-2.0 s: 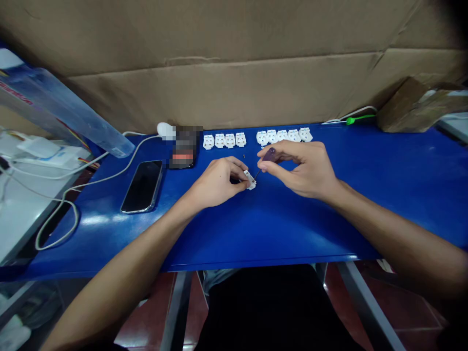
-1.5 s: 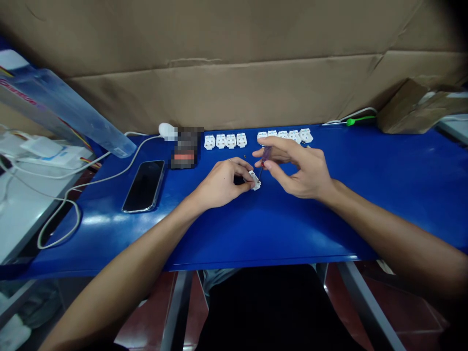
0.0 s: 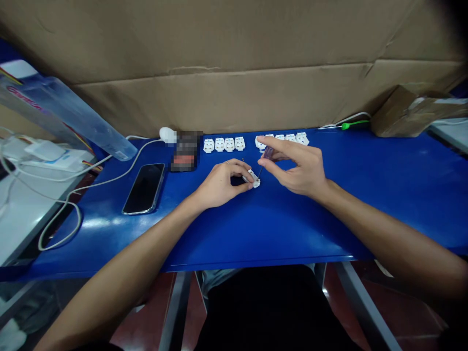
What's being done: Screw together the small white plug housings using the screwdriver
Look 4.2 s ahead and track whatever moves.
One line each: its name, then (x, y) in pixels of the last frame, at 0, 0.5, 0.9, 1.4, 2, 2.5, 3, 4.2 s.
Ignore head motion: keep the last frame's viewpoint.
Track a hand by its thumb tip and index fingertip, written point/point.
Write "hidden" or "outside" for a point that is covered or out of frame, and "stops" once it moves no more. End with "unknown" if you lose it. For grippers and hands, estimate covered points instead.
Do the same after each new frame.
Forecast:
right hand: (264, 161)/(256, 140) (263, 163)/(251, 144) (261, 164)/(253, 144) (263, 159)/(258, 142) (261, 161)/(251, 143) (260, 163)/(250, 151) (259, 163)/(252, 144) (266, 163)/(249, 148)

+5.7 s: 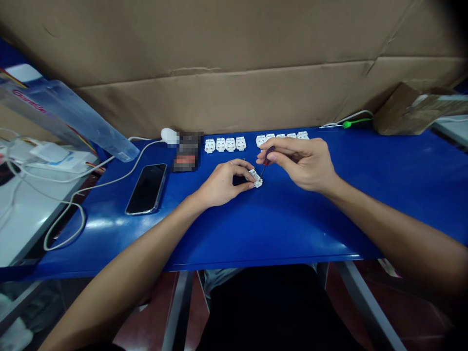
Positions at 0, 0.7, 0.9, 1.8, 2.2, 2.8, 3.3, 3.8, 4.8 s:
screwdriver with dark purple handle: (268, 157) (266, 158) (267, 159) (264, 159) (263, 159) (273, 144) (268, 148) (271, 146) (266, 152)
left hand: (254, 185)/(258, 184) (255, 185)/(257, 185) (255, 184)/(258, 184) (255, 182)/(259, 184) (255, 182)/(259, 184) (255, 186)/(251, 184) (248, 186)/(243, 175) (242, 164)/(238, 157) (244, 170)/(248, 171)
right hand: (268, 157)/(260, 150) (264, 158)/(254, 149) (267, 159)/(255, 147) (266, 164)/(251, 151) (265, 164)/(252, 153) (274, 142)/(280, 132) (265, 149)/(270, 145) (271, 144)/(279, 140) (269, 156)/(265, 131)

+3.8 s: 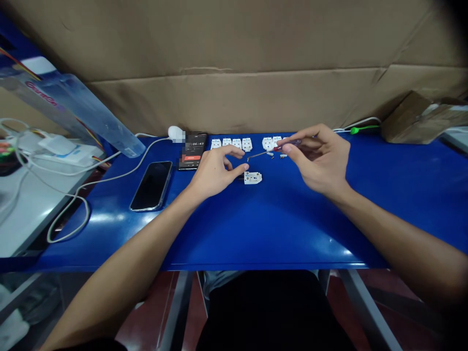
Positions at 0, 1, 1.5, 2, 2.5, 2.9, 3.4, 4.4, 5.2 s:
screwdriver with dark purple handle: (280, 148) (275, 154) (278, 156) (276, 155) (275, 157) (274, 158) (278, 159) (277, 162) (274, 161)
left hand: (248, 165)/(244, 157) (250, 171)/(254, 173) (261, 182)/(262, 176) (259, 187)/(262, 178) stops
right hand: (280, 147)/(289, 143) (277, 158)/(275, 133) (274, 166)/(273, 136) (275, 164)/(270, 133) (273, 167)/(267, 137) (272, 168)/(265, 139) (270, 167)/(269, 145) (266, 167)/(268, 146) (269, 166)/(264, 148)

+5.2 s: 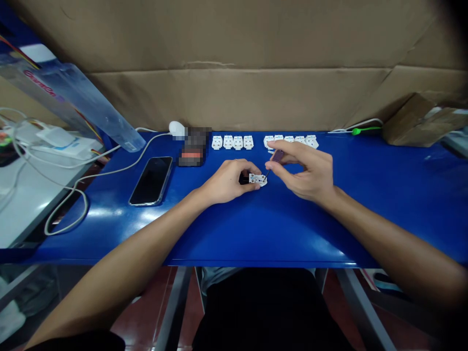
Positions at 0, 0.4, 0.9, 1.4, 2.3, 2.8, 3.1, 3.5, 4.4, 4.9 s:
small white plug housing: (257, 179) (257, 180) (258, 179) (258, 179) (258, 179) (259, 179) (259, 179) (258, 178) (259, 158) (257, 140)
left hand: (260, 187)/(262, 177) (260, 187)/(262, 177) (260, 187)/(262, 178) (260, 187)/(261, 177) (260, 187)/(262, 177) (260, 186)/(262, 177) (261, 186)/(263, 175) (260, 185)/(263, 175) (244, 173)/(236, 175) (244, 173)/(236, 175)
right hand: (271, 164)/(266, 145) (268, 166)/(265, 149) (274, 163)/(263, 142) (270, 167)/(261, 142) (273, 163)/(260, 149) (271, 163)/(258, 148) (272, 164)/(260, 151) (267, 165)/(261, 152) (264, 164)/(258, 154) (256, 149)/(257, 139)

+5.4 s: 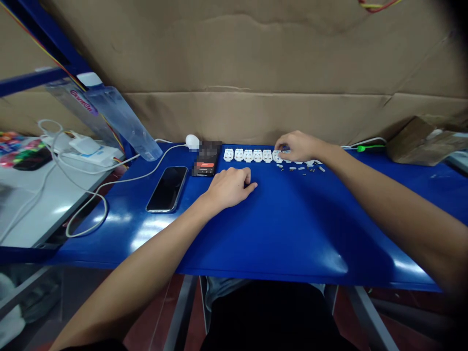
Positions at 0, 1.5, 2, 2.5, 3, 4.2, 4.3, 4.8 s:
screwdriver with dark purple handle: hidden (303, 156) (300, 157) (299, 163) (299, 163) (327, 139) (329, 139) (318, 153)
small white plug housing: (277, 156) (272, 195) (268, 190) stops
left hand: (254, 185)/(246, 186) (271, 201)/(277, 191) (269, 189)/(267, 181) (271, 182)/(271, 183) (269, 182)/(273, 183) (271, 166)/(278, 164) (274, 166)/(278, 166) (271, 179)/(270, 184)
right hand: (280, 156)/(276, 154) (298, 150)/(296, 157) (304, 146)/(299, 154) (304, 153)/(297, 159) (302, 152)/(298, 160) (332, 130)/(324, 138) (334, 129)/(325, 138) (323, 138)/(313, 150)

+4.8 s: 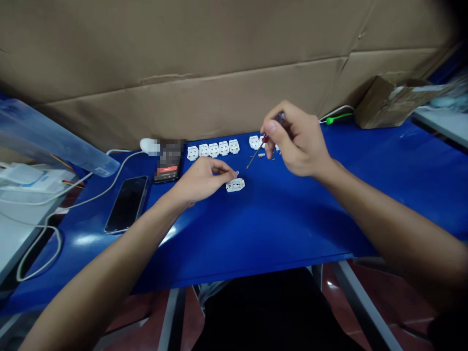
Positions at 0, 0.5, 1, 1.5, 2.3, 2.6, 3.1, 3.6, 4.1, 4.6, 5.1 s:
screwdriver with dark purple handle: (265, 138) (258, 148) (251, 150) (248, 154) (244, 157) (244, 157) (243, 155) (241, 155) (241, 153) (243, 155) (245, 155)
small white plug housing: (235, 184) (234, 176) (235, 177) (236, 176) (236, 176) (235, 175) (232, 176) (231, 176) (226, 174) (230, 178) (230, 179)
left hand: (237, 172)/(237, 178) (232, 175)/(232, 180) (239, 174)/(239, 178) (239, 174)/(238, 179) (236, 173)/(237, 178) (236, 175)/(236, 178) (232, 174)/(232, 180) (230, 176)/(230, 180) (228, 177)/(233, 165) (236, 180)/(236, 174) (235, 182)/(238, 174)
right hand: (264, 122)/(263, 136) (256, 135)/(257, 145) (248, 139)/(250, 147) (243, 148)/(243, 151) (238, 152)/(239, 154) (238, 153)/(239, 156) (237, 150)/(237, 154) (234, 150)/(235, 155) (232, 153)/(234, 156) (243, 148)/(243, 152) (245, 146)/(244, 151)

